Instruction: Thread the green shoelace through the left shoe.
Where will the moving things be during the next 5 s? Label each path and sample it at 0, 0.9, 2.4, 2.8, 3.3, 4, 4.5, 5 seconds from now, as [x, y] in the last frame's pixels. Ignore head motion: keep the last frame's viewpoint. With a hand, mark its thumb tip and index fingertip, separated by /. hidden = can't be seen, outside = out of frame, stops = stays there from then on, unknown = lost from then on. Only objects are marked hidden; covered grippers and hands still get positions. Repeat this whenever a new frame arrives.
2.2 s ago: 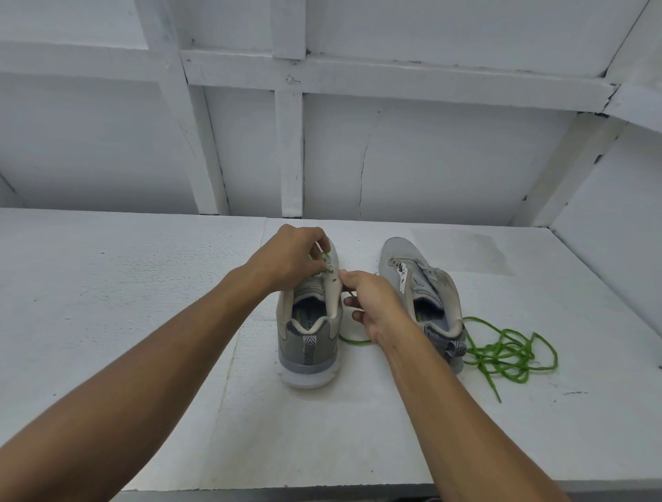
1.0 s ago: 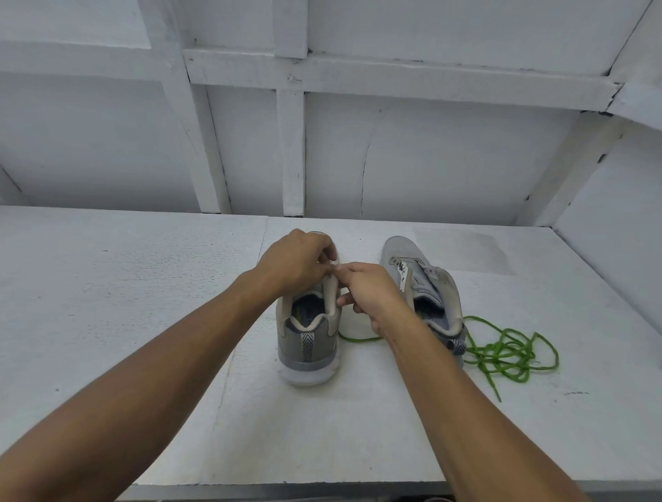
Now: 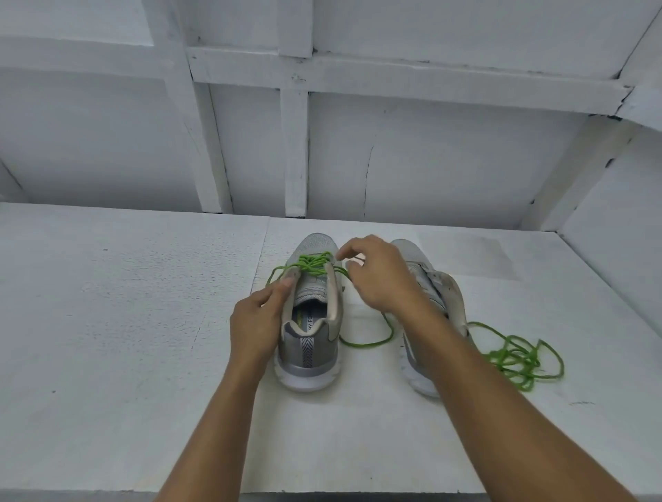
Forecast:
green shoelace: [314, 264] [330, 265] [362, 282] [336, 274] [302, 264] [292, 268] [364, 280] [309, 263]
left hand: [291, 274]/[297, 280] [284, 277]/[294, 300] [350, 300]/[351, 305] [280, 286]/[280, 265] [287, 268]/[293, 272] [277, 274]/[294, 274] [283, 272]/[290, 278] [150, 229]/[149, 226]
right hand: [350, 259]/[336, 260] [415, 219]/[407, 209] [396, 214]/[388, 214] [389, 171]/[382, 177] [309, 258]/[298, 252] [299, 268]/[287, 250] [296, 266]/[290, 253] [331, 297]/[358, 291]

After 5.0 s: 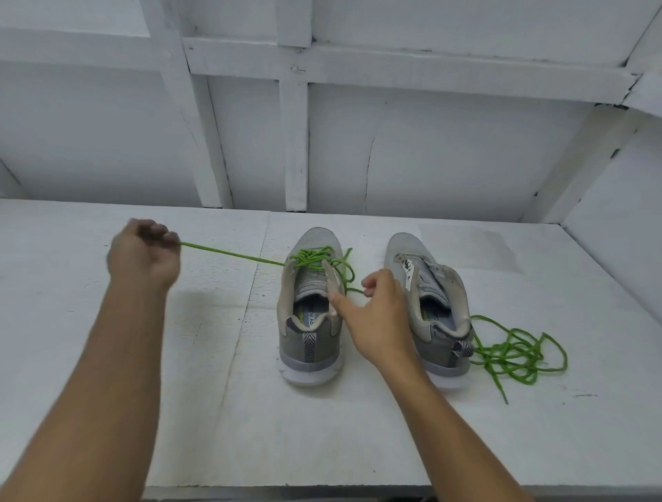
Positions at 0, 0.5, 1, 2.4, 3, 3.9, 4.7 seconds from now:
green shoelace: [310, 258] [311, 259] [314, 258] [325, 259] [333, 271] [357, 327] [327, 263]
left hand: [149, 224]/[148, 221] [228, 216]/[231, 234] [287, 262]/[282, 272] [314, 254]/[323, 258] [326, 267]/[332, 260] [333, 270]/[338, 253] [294, 287]/[277, 288]
right hand: [333, 291]/[360, 285] [336, 292]/[346, 305] [341, 269]/[333, 269] [341, 268]/[338, 285] [344, 268]/[338, 286] [344, 270]/[332, 280] [467, 174]/[469, 168]

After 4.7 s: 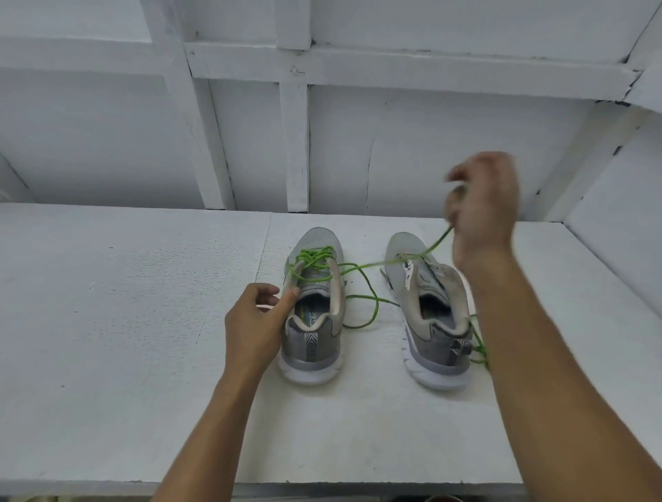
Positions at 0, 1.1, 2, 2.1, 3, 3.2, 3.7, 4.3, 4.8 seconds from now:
green shoelace: [326, 263] [352, 274] [361, 259] [360, 274] [305, 257] [294, 264] [289, 264] [311, 262] [317, 263]
left hand: [294, 287]/[278, 288] [350, 252]/[350, 251] [357, 267]/[351, 275] [360, 286]/[351, 290] [293, 272]/[291, 269] [284, 274]/[297, 272] [284, 282]/[299, 280] [241, 269]/[252, 271] [290, 271]/[295, 272]
right hand: [464, 173]/[465, 167] [355, 281]/[359, 275] [393, 213]/[390, 221] [400, 210]/[391, 209] [305, 259]/[296, 253] [304, 270]/[300, 272] [299, 270]/[296, 275] [323, 288]/[334, 243] [323, 288]/[357, 276]

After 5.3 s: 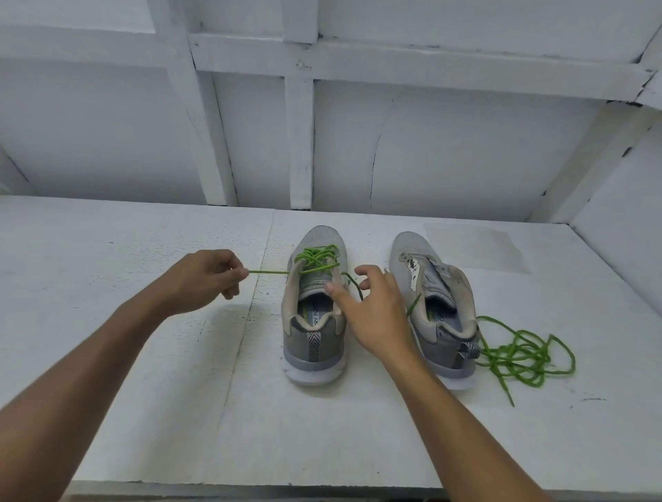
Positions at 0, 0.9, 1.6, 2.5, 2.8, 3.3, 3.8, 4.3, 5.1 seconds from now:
left hand: [247, 268]/[243, 281] [280, 278]/[282, 279] [293, 232]/[303, 236] [301, 250]/[307, 251] [300, 239]/[301, 244] [308, 245]/[307, 247] [300, 260]/[310, 252] [297, 239]/[299, 247] [299, 245]/[301, 251]
right hand: [332, 280]/[353, 270] [360, 246]/[353, 246] [349, 244]/[341, 244] [335, 250]/[329, 252] [340, 247]/[335, 251] [335, 250]/[331, 251] [337, 254]/[329, 251] [342, 247]/[345, 257] [337, 246]/[338, 252]

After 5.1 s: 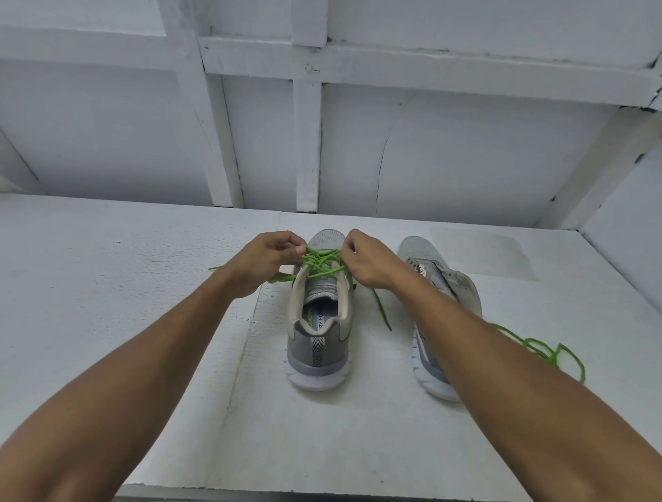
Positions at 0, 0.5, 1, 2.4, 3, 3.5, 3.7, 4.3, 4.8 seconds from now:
left hand: [305, 248]/[307, 255] [304, 260]/[302, 256] [306, 260]/[318, 259] [304, 263]/[310, 261] [302, 256]/[310, 260] [303, 268]/[310, 264] [303, 259]/[305, 263] [309, 253]/[308, 259] [303, 252]/[306, 259]
right hand: [342, 250]/[344, 256] [343, 253]/[345, 253] [340, 260]/[336, 262] [352, 254]/[339, 260] [342, 265]/[336, 264] [348, 263]/[340, 262] [337, 259]/[336, 262] [339, 260]/[338, 265] [345, 256]/[345, 263]

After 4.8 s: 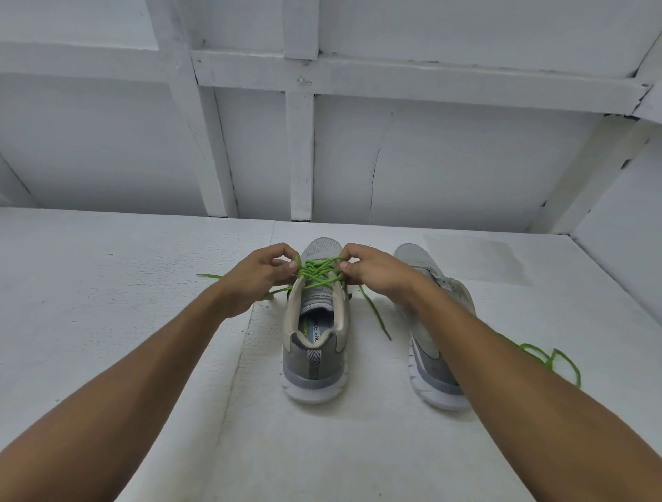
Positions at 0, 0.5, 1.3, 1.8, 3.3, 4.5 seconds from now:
left hand: [297, 262]/[301, 268] [302, 275]/[304, 277] [299, 252]/[303, 265] [303, 260]/[306, 258] [302, 268]/[293, 277] [301, 268]/[303, 279]
right hand: [339, 265]/[340, 272] [338, 276]/[336, 279] [339, 268]/[336, 275] [341, 255]/[337, 259] [338, 264]/[337, 270] [336, 276]/[333, 279]

